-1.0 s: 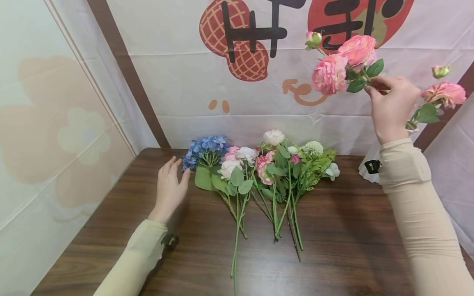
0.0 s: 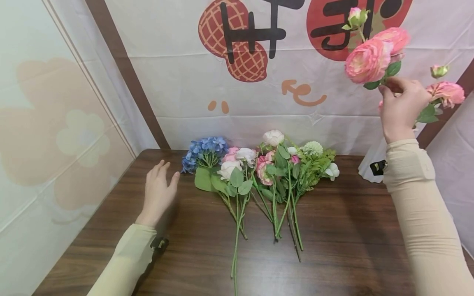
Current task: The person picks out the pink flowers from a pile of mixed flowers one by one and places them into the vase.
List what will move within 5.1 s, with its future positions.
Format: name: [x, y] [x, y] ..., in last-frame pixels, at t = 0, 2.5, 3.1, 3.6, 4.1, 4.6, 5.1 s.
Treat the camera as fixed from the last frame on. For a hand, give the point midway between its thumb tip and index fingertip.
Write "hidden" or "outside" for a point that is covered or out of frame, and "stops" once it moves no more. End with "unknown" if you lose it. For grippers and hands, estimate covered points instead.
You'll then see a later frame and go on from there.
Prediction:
pink peony stem with bud: [375, 64] hidden [398, 104] [401, 98] [406, 107] [406, 107] [398, 104]
left hand: [164, 168] [154, 168] [153, 168] unknown

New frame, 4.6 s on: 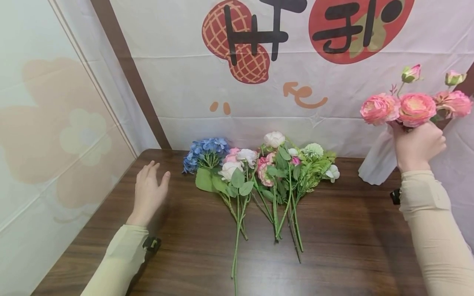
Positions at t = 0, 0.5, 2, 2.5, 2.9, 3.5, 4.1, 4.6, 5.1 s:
pink peony stem with bud: [406, 109] [397, 107] [388, 98] [393, 104] [393, 108] stops
right hand: [396, 119] [394, 117] [388, 107] [393, 116] [390, 120] [389, 121] [389, 122] [385, 125] [372, 130]

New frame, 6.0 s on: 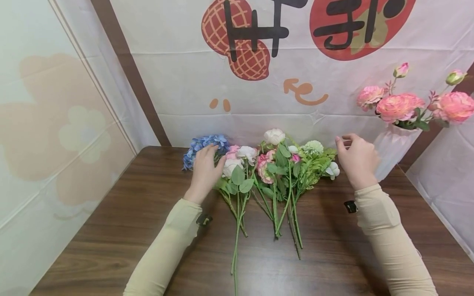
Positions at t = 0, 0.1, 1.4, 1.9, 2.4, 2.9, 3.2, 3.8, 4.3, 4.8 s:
pink peony stem with bud: [269, 169] [269, 169] [270, 165] [271, 165] [272, 164] [269, 158] [267, 153] [263, 147] [259, 137] [257, 131]
left hand: [212, 151] [217, 151] [259, 176] [264, 180] [266, 178] [263, 170] [259, 166] [254, 158] [254, 151] [251, 144]
right hand: [330, 136] [326, 138] [293, 143] [286, 144] stops

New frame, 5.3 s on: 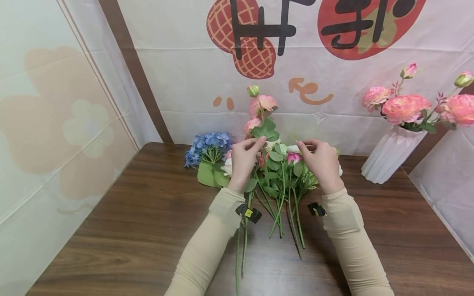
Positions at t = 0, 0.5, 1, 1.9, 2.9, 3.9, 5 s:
pink peony stem with bud: [262, 127] [261, 123] [258, 120] [259, 119] [262, 122] [283, 113] [313, 101]
left hand: [256, 139] [256, 137] [254, 134] [258, 135] [260, 136] [238, 144] [210, 149]
right hand: [289, 143] [287, 141] [276, 140] [269, 144] [274, 145] [292, 136] [321, 124]

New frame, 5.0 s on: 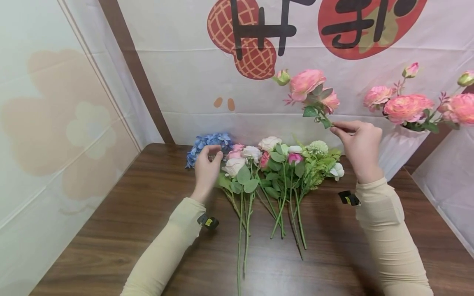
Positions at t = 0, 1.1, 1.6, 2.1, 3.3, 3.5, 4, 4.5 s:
pink peony stem with bud: [314, 100] [358, 84] [382, 73] [393, 70] [425, 47] [428, 49] [447, 50] [450, 64]
left hand: [211, 149] [194, 154] [186, 157] [182, 159] [176, 163] [173, 163] [168, 165] [168, 164]
right hand: [321, 124] [355, 112] [371, 106] [383, 103] [408, 80] [412, 80] [419, 84] [421, 95]

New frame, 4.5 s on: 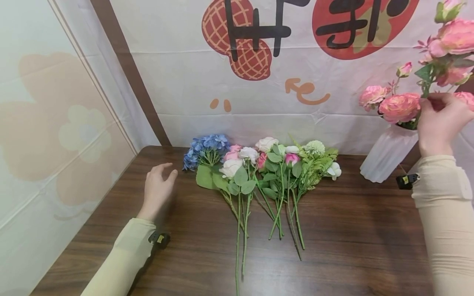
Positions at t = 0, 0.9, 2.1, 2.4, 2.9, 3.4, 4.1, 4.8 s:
pink peony stem with bud: [443, 63] [435, 82] [428, 86] [429, 84] [434, 84] [437, 88] [438, 94] [435, 98]
right hand: [415, 94] [410, 105] [401, 104] [406, 101] [413, 100] [418, 101] [417, 114] [414, 116]

